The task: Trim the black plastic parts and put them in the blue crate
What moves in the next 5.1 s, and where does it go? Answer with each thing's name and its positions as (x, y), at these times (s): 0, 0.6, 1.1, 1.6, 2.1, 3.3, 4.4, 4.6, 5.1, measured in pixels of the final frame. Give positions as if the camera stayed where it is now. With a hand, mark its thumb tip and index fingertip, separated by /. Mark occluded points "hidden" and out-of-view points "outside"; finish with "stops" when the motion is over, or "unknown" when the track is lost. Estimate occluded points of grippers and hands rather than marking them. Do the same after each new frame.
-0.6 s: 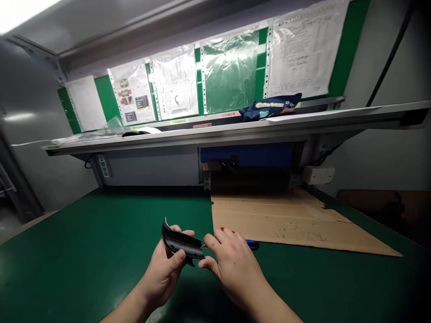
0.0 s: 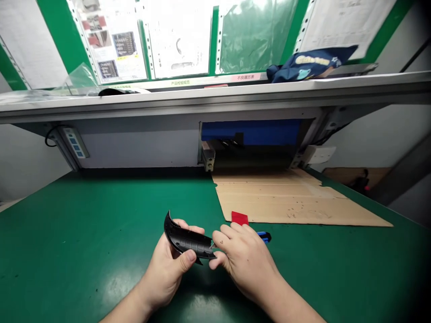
blue utility knife: (252, 239) (267, 248) (235, 267) (249, 286) (240, 265) (268, 253) (276, 259) (239, 273) (250, 283)
pair of short black plastic shells: (189, 241) (203, 244) (205, 259) (192, 247) (197, 243) (198, 253) (202, 258) (203, 259) (202, 251)
left hand: (192, 250)/(185, 229) (206, 255)/(197, 233) (208, 272)/(195, 241) (196, 255)/(187, 232) (188, 243)/(191, 229) (207, 278)/(199, 241) (210, 278)/(203, 249) (209, 280)/(203, 249) (207, 268)/(200, 241)
right hand: (209, 261)/(222, 252) (221, 263)/(233, 264) (239, 288)/(231, 278) (220, 271)/(225, 268) (220, 253)/(217, 254) (225, 281)/(224, 249) (222, 269)/(235, 274) (232, 284)/(240, 282) (227, 276)/(220, 269)

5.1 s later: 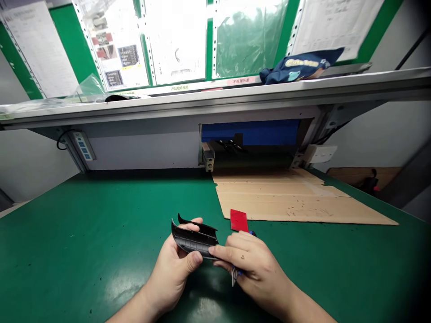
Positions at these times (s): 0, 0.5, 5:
blue utility knife: (239, 267) (241, 260) (270, 202)
right hand: (218, 262)/(212, 256) (220, 250)/(217, 249) (249, 177)/(249, 183)

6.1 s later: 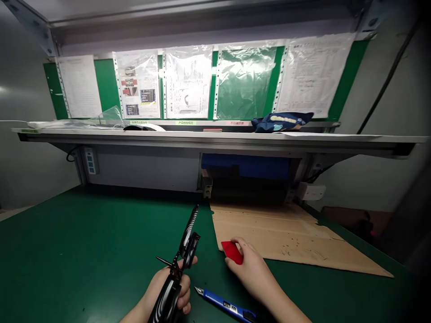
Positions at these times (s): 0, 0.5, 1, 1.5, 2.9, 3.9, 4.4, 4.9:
red square pad: (232, 252) (203, 263) (203, 266) (223, 248) (217, 270) (231, 266) stops
black plastic sprue: (172, 266) (176, 266) (177, 269) (177, 270) (182, 280) (183, 310) (189, 292) (194, 276)
pair of long curved black plastic shells: (165, 301) (167, 309) (164, 316) (163, 317) outside outside outside (215, 318)
pair of short black plastic shells: (190, 236) (195, 242) (198, 243) (198, 247) (200, 249) (212, 296) (201, 269) (193, 248)
left hand: (185, 265)/(196, 260) (188, 267)/(183, 290) (187, 268)/(178, 297) (189, 270)/(199, 274) (191, 272)/(200, 282) (202, 299)/(210, 295) outside outside
right hand: (229, 256)/(229, 241) (209, 284)/(195, 260) (210, 282)/(196, 262) (227, 254)/(220, 240) (214, 267)/(204, 269) (235, 255)/(230, 251) outside unknown

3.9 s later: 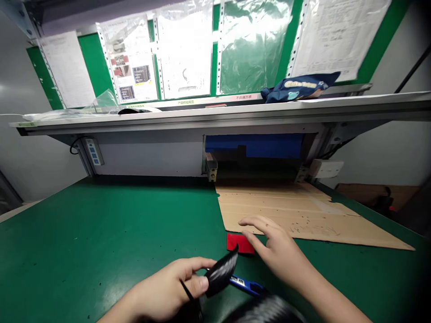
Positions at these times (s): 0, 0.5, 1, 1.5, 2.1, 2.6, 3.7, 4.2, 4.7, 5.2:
blue utility knife: (244, 284) (244, 284) (244, 284) (244, 284) (244, 284) (216, 273) hidden hidden hidden (224, 260)
black plastic sprue: (188, 291) (194, 273) (198, 257) (203, 244) (192, 243) (202, 287) (168, 240) outside hidden hidden
pair of long curved black plastic shells: (259, 311) (224, 299) (224, 293) (223, 287) (165, 278) hidden (205, 260) (205, 262) (204, 265) (192, 260)
pair of short black plastic shells: (221, 273) (209, 249) (200, 230) (193, 215) (207, 219) hidden (211, 312) stops
left hand: (210, 277)/(219, 272) (219, 308)/(201, 309) outside (199, 249)/(193, 260) (178, 228)/(174, 244) (199, 262)/(199, 280) (188, 231)/(196, 240) (156, 214)/(158, 206) (212, 243)/(216, 249) (190, 234)/(203, 231)
right hand: (244, 235)/(238, 231) (225, 307)/(225, 298) unknown

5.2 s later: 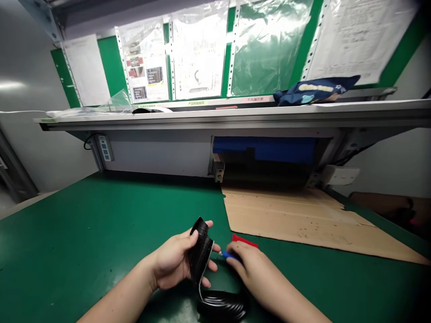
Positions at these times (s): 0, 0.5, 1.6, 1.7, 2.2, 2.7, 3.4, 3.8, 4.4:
blue utility knife: (230, 257) (257, 249) (268, 257) (267, 257) (231, 274) (249, 255) (264, 252) (265, 256) (233, 268)
pair of long curved black plastic shells: (200, 254) (202, 278) (208, 290) (208, 290) (212, 289) (212, 279) (207, 265) (207, 264) (211, 263)
left hand: (198, 229)/(211, 228) (214, 260)/(218, 283) (217, 272)/(218, 302) (217, 273)/(217, 304) (215, 271)/(212, 298) (215, 265)/(206, 283) (207, 242)/(217, 249) (207, 244)/(214, 250) (209, 246)/(217, 247)
right hand: (229, 253)/(228, 258) (230, 262)/(221, 252) (222, 274)/(234, 280) (222, 274)/(234, 282) (233, 274)/(240, 290) (234, 251)/(233, 254) (215, 270)/(223, 254) (215, 268)/(230, 266) (231, 272)/(244, 289)

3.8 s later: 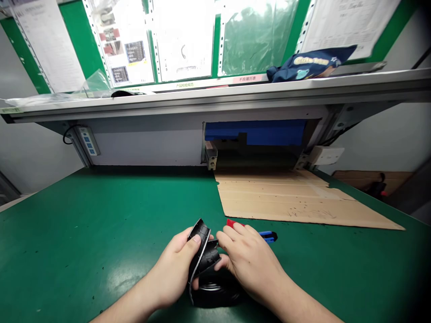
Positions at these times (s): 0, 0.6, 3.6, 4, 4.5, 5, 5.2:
blue utility knife: (260, 238) (228, 254) hidden (221, 249) (236, 245) (254, 234) (257, 238)
pair of short black plastic shells: (216, 291) (216, 291) (219, 231) (189, 215) (190, 224) (196, 234) (196, 235)
left hand: (201, 233)/(209, 238) (203, 235)/(212, 234) (217, 235)/(218, 230) (188, 219)/(196, 214) (197, 227)/(193, 215) (204, 246)/(197, 222) (204, 247)/(198, 225)
right hand: (211, 255)/(225, 251) (227, 259)/(241, 273) unknown

